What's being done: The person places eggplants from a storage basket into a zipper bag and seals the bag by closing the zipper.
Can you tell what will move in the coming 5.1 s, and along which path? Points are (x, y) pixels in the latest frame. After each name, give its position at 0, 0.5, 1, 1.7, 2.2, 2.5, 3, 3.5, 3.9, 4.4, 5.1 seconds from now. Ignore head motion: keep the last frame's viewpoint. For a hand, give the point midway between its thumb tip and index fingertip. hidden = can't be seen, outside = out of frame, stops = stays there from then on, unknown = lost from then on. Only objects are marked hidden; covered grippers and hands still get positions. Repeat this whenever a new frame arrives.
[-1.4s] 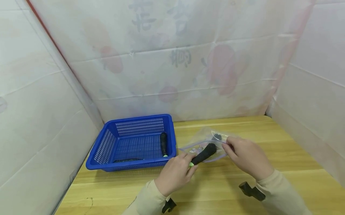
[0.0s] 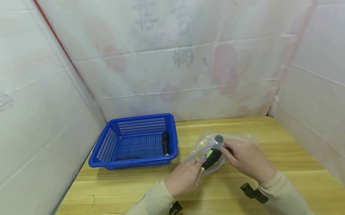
dark eggplant with green stem: (212, 159) (213, 164) (215, 167) (214, 155) (213, 151) (209, 148) (209, 146) (208, 145) stops
dark eggplant with green stem: (215, 144) (215, 145) (214, 147) (209, 147) (208, 146) (202, 143) stops
right hand: (230, 152) (225, 157) (222, 160) (221, 162) (221, 163) (221, 164) (221, 164) (221, 164) (221, 164) (222, 163) (229, 157)

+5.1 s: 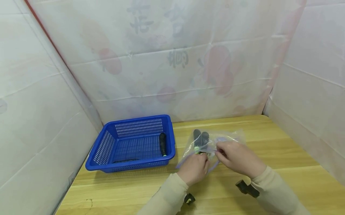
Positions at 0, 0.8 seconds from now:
right hand: (225, 155) (229, 149)

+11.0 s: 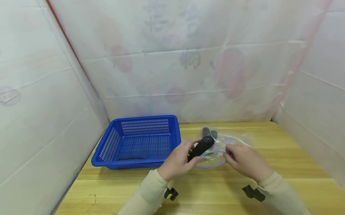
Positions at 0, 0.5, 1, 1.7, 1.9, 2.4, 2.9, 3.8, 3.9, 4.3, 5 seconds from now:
clear zipper bag: hidden (221, 147) (221, 147) (222, 148) (222, 148) (223, 147) (223, 147) (222, 152) (222, 152) (221, 153) (219, 157)
dark eggplant with green stem: hidden (205, 158) (206, 160) (209, 161) (209, 160) (210, 160) (213, 159) (214, 161) (214, 161) (212, 161) (215, 155)

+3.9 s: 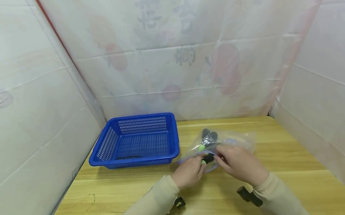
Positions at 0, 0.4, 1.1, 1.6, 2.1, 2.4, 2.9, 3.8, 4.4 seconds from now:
clear zipper bag: (219, 148) (218, 150) (217, 153) (215, 154) (213, 154) (213, 153) (214, 150) (215, 146) (215, 146)
dark eggplant with green stem: (211, 157) (210, 157) (212, 151) (212, 151) (211, 150) (210, 149) (212, 143) stops
left hand: (212, 160) (210, 163) (206, 168) (204, 173) (203, 172) (206, 173) (211, 172) (206, 164) (196, 158)
right hand: (224, 160) (220, 163) (212, 172) (211, 173) (211, 172) (213, 170) (223, 160) (232, 155) (233, 154)

